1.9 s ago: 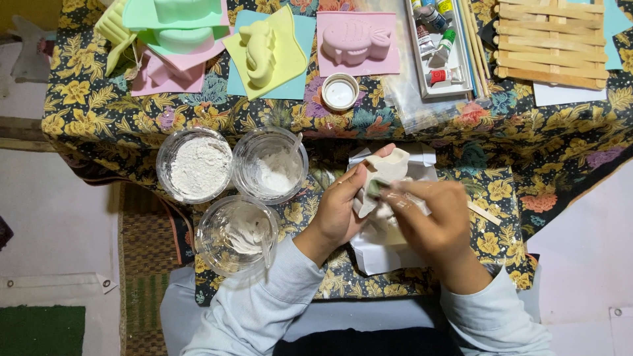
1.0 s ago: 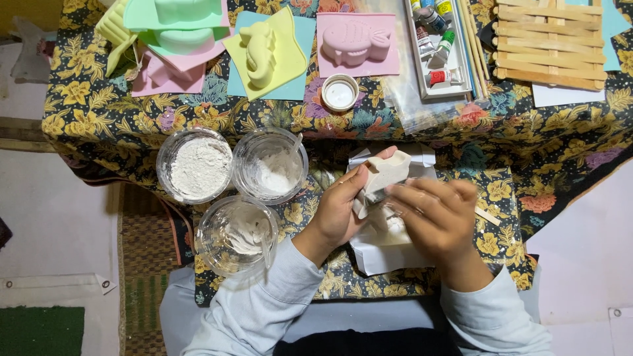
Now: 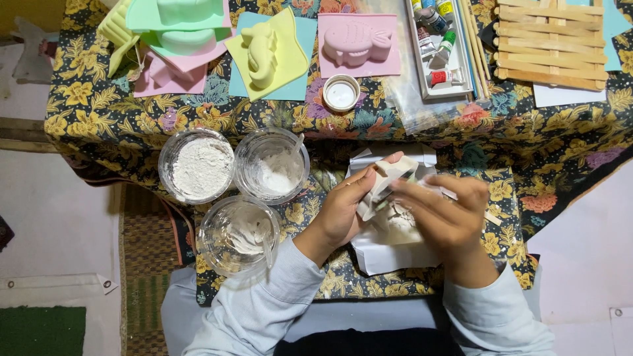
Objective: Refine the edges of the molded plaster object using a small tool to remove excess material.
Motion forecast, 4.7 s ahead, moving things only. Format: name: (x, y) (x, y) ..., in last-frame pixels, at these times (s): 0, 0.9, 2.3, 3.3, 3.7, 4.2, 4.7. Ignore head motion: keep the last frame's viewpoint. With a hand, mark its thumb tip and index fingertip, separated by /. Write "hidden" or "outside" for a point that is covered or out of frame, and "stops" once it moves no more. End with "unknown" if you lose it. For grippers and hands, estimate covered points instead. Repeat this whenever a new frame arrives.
small green and dark sandpaper piece: (384, 192) (390, 189) (378, 193) (391, 191) (379, 200) (378, 201) (419, 185)
left hand: (371, 171)/(393, 155) (374, 173)/(396, 157) (370, 168)/(393, 151) (378, 158)/(400, 167) (373, 161)/(401, 162) (374, 155)/(397, 167) (362, 158)/(390, 143)
right hand: (398, 188)/(394, 197) (403, 181)/(403, 188) (391, 195)/(389, 202) (392, 197)/(388, 199) (384, 202)/(382, 206) (373, 210)/(373, 213) (415, 191)/(416, 191)

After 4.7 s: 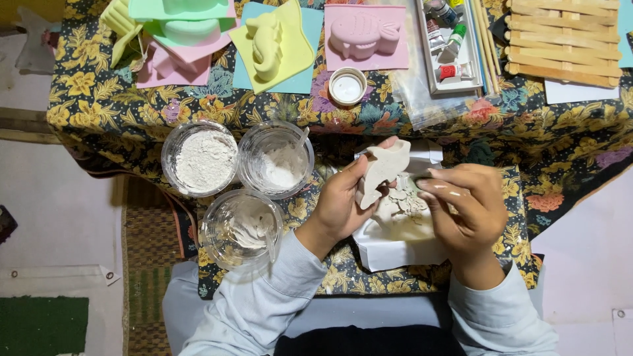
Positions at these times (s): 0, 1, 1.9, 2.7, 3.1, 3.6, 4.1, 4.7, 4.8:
small green and dark sandpaper piece: (423, 182) (373, 197) (448, 150) (421, 163) (424, 161) (430, 161) (423, 161) (425, 161) (419, 162)
left hand: (366, 153)/(394, 139) (351, 154)/(375, 128) (374, 111)/(412, 81) (377, 103)/(402, 56) (374, 104)/(400, 57) (379, 108)/(402, 61) (381, 111)/(406, 66) (371, 104)/(391, 59) (376, 109)/(398, 66)
right hand: (419, 188)/(420, 188) (383, 201)/(375, 202) (454, 159)/(453, 152) (428, 172)/(420, 166) (433, 167)/(423, 164) (435, 163)/(431, 164) (429, 167)/(422, 163) (432, 166)/(424, 164) (428, 166)/(417, 162)

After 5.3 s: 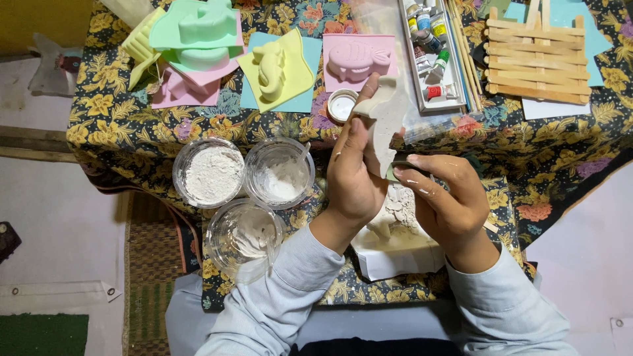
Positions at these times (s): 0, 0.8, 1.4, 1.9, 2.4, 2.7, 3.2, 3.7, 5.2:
small green and dark sandpaper piece: (400, 169) (472, 131) (438, 194) (463, 172) stops
wooden popsicle stick: (491, 226) (491, 226) (491, 226) (491, 226) (461, 198) (480, 176) (412, 146) (399, 159) (398, 156)
left hand: (358, 119)/(375, 81) (367, 136)/(391, 88) (363, 156)/(391, 141) (369, 160)/(398, 145) (365, 155)/(397, 143) (366, 158)/(396, 146) stops
right hand: (413, 175)/(402, 171) (476, 146)/(479, 134) (445, 199)/(437, 197) (494, 174)/(498, 165) (468, 210)/(476, 204) (487, 200)/(490, 197) (431, 170)/(423, 158) (421, 176)/(413, 169) (421, 173)/(416, 170)

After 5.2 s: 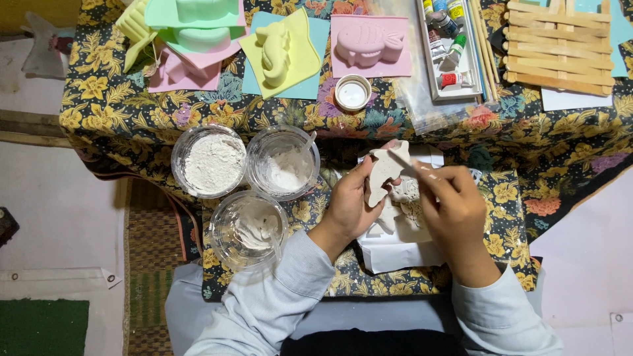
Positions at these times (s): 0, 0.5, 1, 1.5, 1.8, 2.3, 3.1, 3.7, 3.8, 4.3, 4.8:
wooden popsicle stick: (405, 163) (402, 166) (403, 166) (401, 170) (405, 166) (397, 174) (383, 189) (382, 195) (391, 186) (384, 202) (402, 199)
right hand: (425, 173)/(421, 170) (419, 174)/(418, 171) (423, 176)/(421, 173) (420, 176)/(421, 176) (423, 171)/(422, 170) (416, 180)/(415, 180) (404, 189)/(400, 192) (405, 192)/(401, 200) (412, 186)/(407, 191) (405, 199)/(400, 203) (414, 209)/(411, 197)

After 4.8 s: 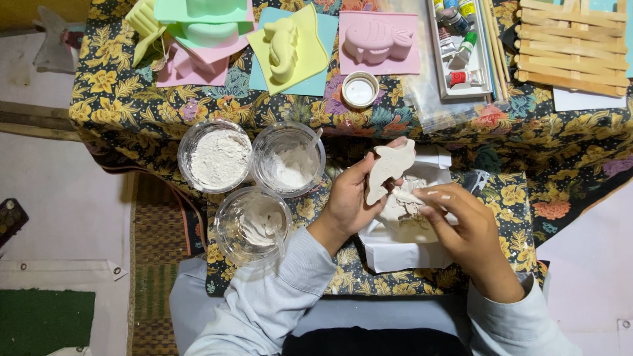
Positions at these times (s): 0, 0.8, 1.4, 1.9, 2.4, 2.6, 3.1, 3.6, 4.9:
wooden popsicle stick: (408, 198) (390, 202) (389, 200) (392, 197) (396, 194) (389, 201) (389, 202) (400, 189) (398, 187)
right hand: (421, 208)/(418, 197) (413, 202)/(404, 202) (412, 199)/(400, 200) (413, 198)/(400, 197) (415, 197)/(406, 197) (410, 201)/(400, 201) (408, 204)/(401, 205) (418, 194)/(409, 192) (416, 194)/(410, 193)

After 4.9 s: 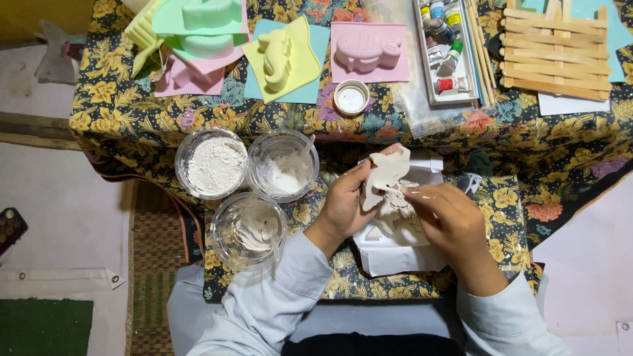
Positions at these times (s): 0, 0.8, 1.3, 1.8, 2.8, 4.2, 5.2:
wooden popsicle stick: (394, 190) (405, 180) (409, 174) (405, 176) (398, 185) (400, 185) (397, 191)
right hand: (412, 196)/(405, 195) (422, 194)/(418, 188) (429, 182)/(422, 176) (423, 183)/(417, 181) (417, 196)/(411, 190) (417, 194)/(414, 193) (414, 198)/(411, 199)

